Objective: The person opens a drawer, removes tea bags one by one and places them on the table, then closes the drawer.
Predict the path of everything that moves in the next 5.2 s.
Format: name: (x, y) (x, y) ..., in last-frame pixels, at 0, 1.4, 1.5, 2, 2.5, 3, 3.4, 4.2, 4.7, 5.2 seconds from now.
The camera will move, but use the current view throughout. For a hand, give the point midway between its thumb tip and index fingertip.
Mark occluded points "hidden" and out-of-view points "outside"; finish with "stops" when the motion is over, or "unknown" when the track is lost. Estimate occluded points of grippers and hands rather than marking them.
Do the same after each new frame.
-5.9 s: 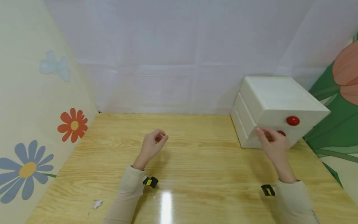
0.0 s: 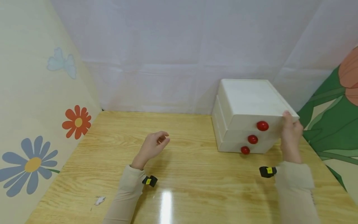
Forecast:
white three-drawer cabinet with red knobs: (251, 114) (238, 115) (238, 115) (232, 114) (226, 114) (221, 114) (215, 113) (210, 113) stops
white drawer with red knob: (261, 124) (246, 124) (246, 124) (239, 123) (231, 123) (225, 122) (217, 122) (212, 121) stops
left hand: (177, 138) (176, 137) (177, 137) (177, 137) (178, 138) (179, 138) (178, 137) (179, 136) (182, 109) (189, 97)
right hand: (294, 111) (279, 111) (278, 111) (271, 111) (262, 112) (255, 111) (248, 112) stops

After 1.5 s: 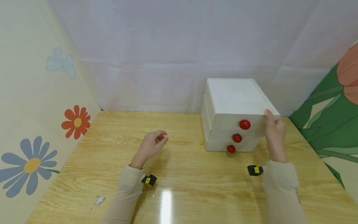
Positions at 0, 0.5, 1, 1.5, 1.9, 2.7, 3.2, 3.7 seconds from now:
white three-drawer cabinet with red knobs: (236, 114) (230, 113) (224, 113) (219, 113) (213, 112) (208, 112) stops
white drawer with red knob: (244, 123) (237, 122) (229, 122) (223, 121) (216, 121) (210, 120) stops
left hand: (175, 137) (176, 137) (176, 137) (178, 137) (177, 137) (178, 135) (180, 109) (188, 97)
right hand: (276, 110) (269, 109) (260, 110) (253, 110) (247, 111) stops

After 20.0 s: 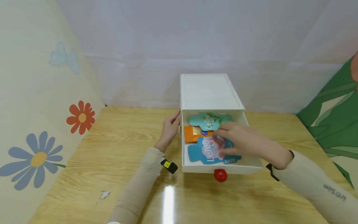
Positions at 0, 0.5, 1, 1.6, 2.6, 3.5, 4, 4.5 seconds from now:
blue sachet with pink rose: (215, 149) (215, 151) (215, 152) (215, 153) (221, 147) (256, 130) (274, 122) (278, 126)
right hand: (224, 147) (223, 147) (225, 150) (227, 155) (236, 146) (273, 134) (288, 126) (289, 131)

